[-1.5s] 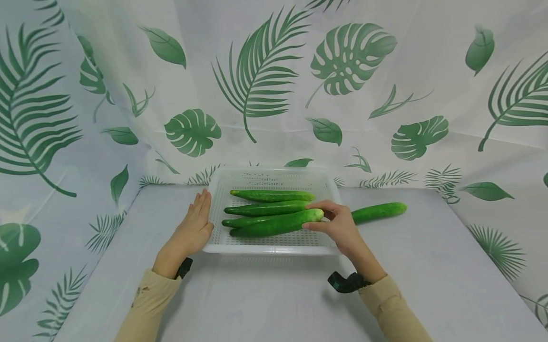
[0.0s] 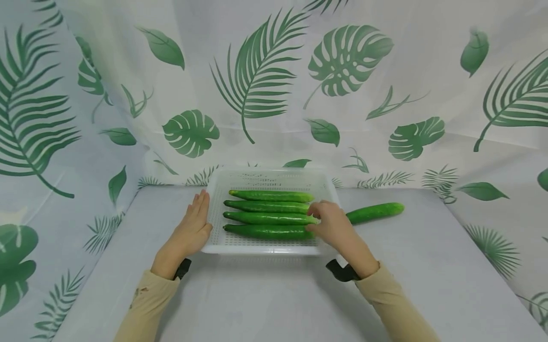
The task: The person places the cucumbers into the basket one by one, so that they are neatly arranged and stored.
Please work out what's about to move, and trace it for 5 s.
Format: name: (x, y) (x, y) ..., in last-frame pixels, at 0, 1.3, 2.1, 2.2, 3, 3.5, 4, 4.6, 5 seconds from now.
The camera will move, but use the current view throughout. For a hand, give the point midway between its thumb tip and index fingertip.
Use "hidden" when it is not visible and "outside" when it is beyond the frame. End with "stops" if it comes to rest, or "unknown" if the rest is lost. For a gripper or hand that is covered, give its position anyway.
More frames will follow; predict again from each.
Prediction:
green cucumber: (367, 214) (367, 214) (368, 215) (368, 216) (374, 222) (384, 222) (397, 206) (403, 168) (352, 163)
right hand: (316, 222) (412, 183) (398, 214) (397, 215) (403, 229) (414, 228) (433, 212) (451, 179) (402, 170)

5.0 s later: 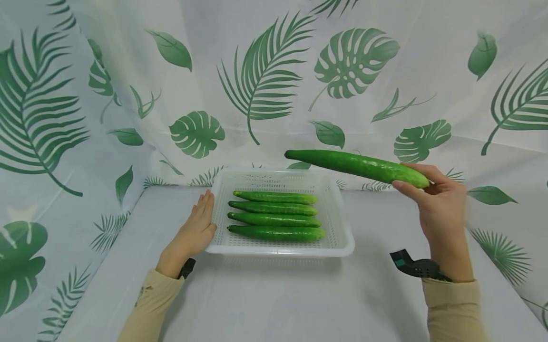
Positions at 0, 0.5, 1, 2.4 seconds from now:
green cucumber: (358, 165) (293, 204) (280, 230) (271, 244)
right hand: (408, 173) (335, 202) (313, 224) (316, 243)

